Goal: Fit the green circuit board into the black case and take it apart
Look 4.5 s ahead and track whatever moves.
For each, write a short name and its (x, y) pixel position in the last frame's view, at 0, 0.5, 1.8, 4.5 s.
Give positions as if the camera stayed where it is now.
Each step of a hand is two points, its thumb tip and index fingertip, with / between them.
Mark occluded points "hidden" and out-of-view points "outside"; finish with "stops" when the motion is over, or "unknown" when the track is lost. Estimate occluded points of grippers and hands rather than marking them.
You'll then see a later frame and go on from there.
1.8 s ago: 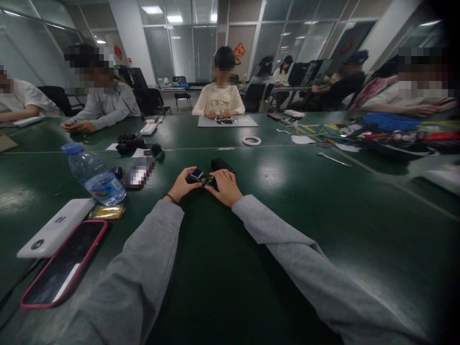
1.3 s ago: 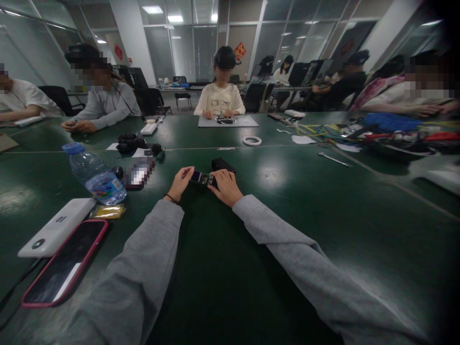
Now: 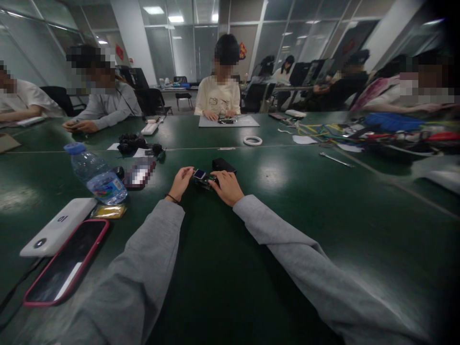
green circuit board with small screen: (205, 179) (205, 180) (202, 180) (394, 207)
left hand: (193, 169)/(194, 168) (192, 169)/(193, 169) (191, 172)/(179, 178) (186, 172)/(173, 177)
right hand: (210, 181)/(210, 175) (227, 174)/(227, 167) (205, 189)/(208, 173) (380, 211)/(392, 204)

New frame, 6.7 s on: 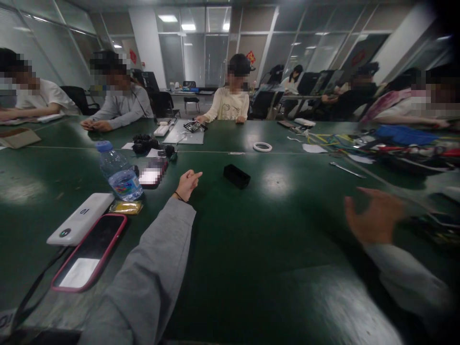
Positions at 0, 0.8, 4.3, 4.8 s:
right hand: (326, 197)/(334, 180) (235, 189)/(236, 173) unknown

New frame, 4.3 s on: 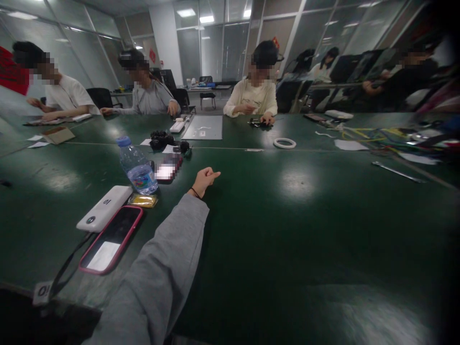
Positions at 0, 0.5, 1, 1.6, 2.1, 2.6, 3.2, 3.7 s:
black rectangular case: hidden hidden (406, 202) (224, 182) (224, 182) (225, 181) (232, 177) (233, 182)
left hand: (222, 173)/(208, 176) (222, 173)/(209, 176) (225, 175)/(211, 177) (215, 164)/(219, 165) (213, 164)/(219, 166) (213, 166)/(218, 167) (220, 170)/(224, 170) (226, 173)/(229, 173)

